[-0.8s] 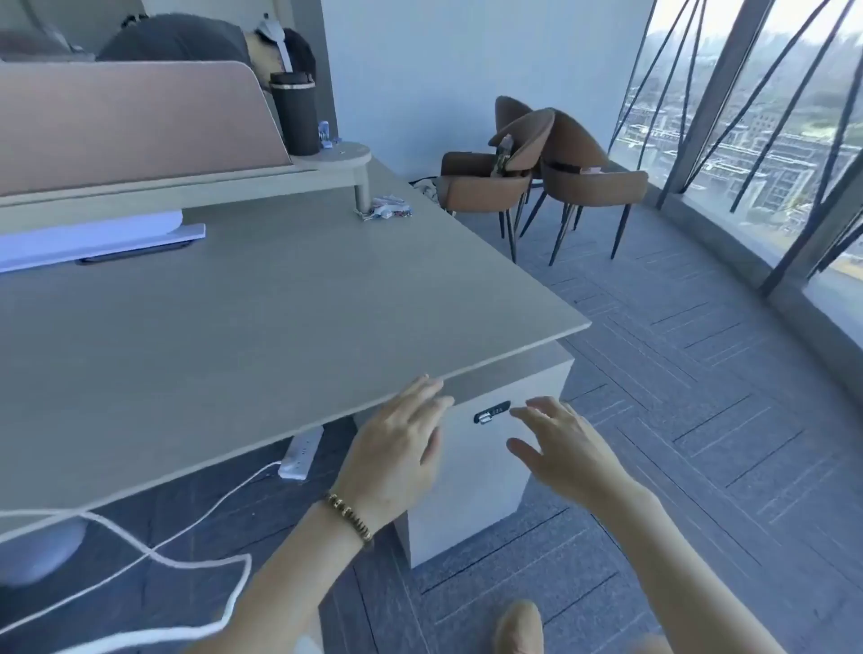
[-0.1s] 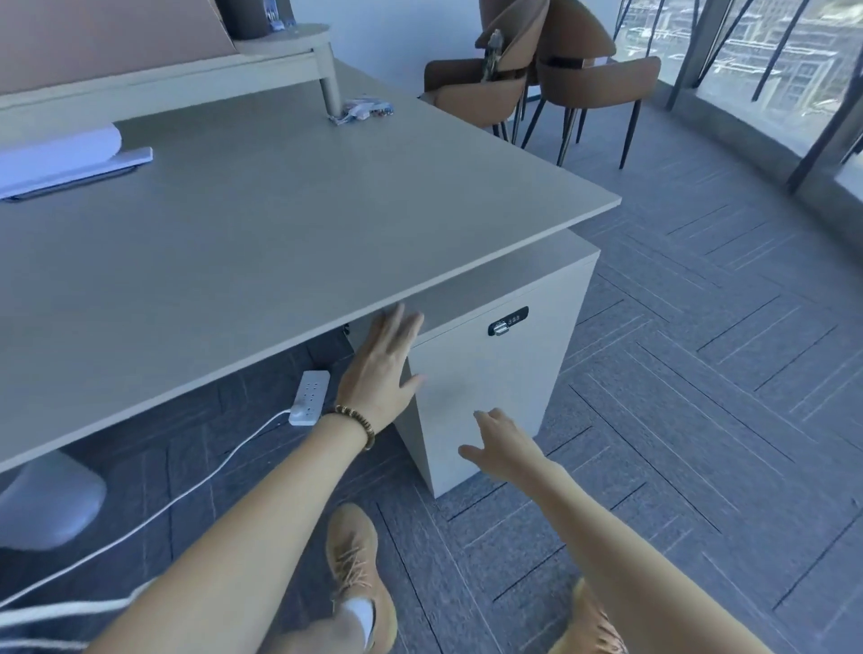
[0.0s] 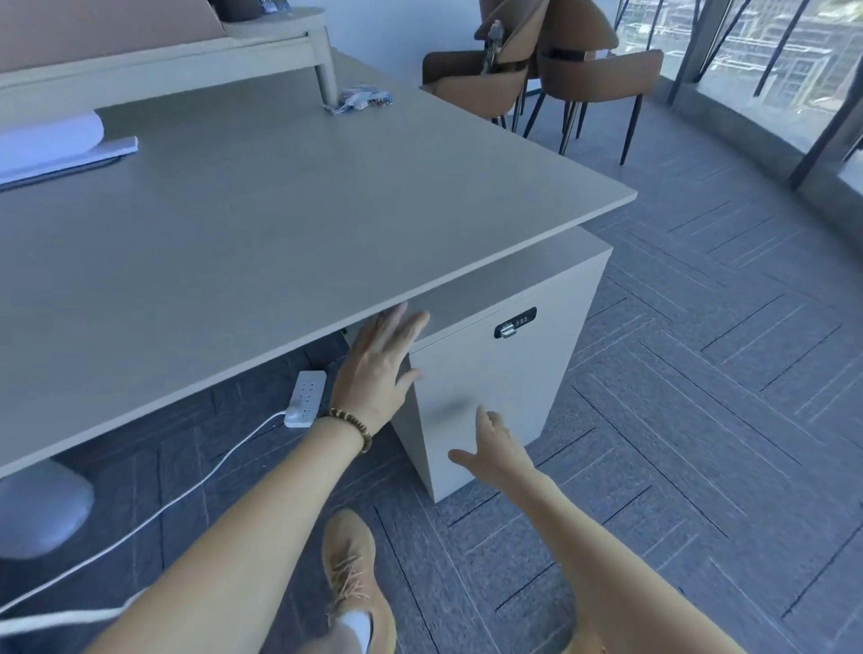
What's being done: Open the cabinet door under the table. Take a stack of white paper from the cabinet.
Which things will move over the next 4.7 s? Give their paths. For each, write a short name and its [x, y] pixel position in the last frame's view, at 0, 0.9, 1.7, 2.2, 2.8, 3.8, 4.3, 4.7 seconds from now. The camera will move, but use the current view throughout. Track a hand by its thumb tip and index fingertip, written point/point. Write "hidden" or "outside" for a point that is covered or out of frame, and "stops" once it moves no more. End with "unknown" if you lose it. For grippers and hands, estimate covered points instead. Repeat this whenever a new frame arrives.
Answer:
light gray cabinet door: [495, 410] [494, 410] [562, 453] [598, 439] [627, 429] stops
left hand: [419, 372]/[420, 313] [420, 372]/[421, 316] [410, 385]/[418, 316] [429, 399]/[417, 332] [490, 457]/[479, 434] [451, 451]/[445, 452] stops
right hand: [451, 451]/[483, 408] [408, 411]/[489, 381] [574, 527]/[581, 485] [687, 506]/[712, 475] [621, 462]/[636, 449] [489, 439]/[491, 422] [496, 428]/[500, 427] [500, 424]/[500, 419]

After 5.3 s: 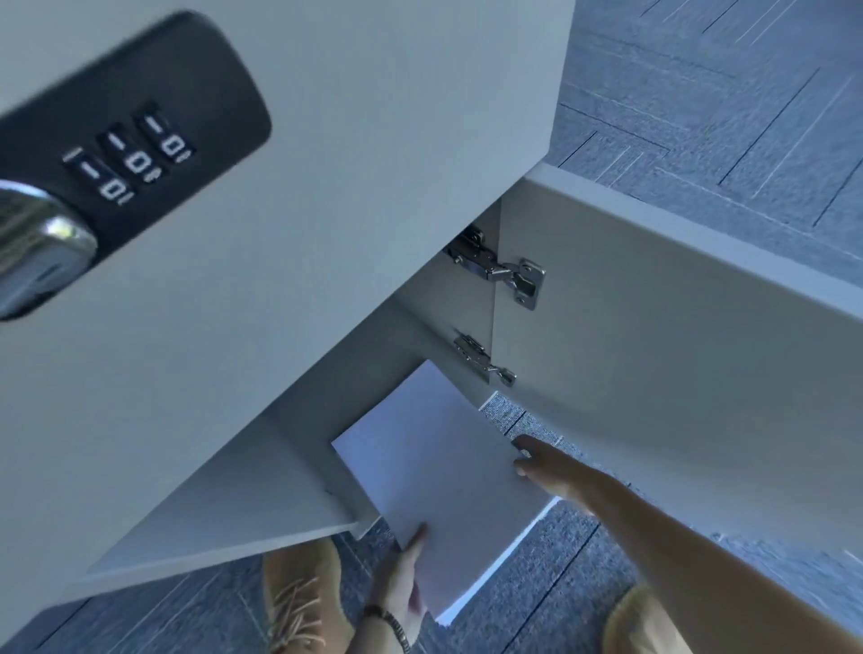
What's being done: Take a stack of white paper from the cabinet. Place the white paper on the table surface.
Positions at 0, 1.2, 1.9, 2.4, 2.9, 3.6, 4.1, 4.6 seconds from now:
stack of white paper: [444, 483] hidden hidden hidden hidden hidden hidden outside

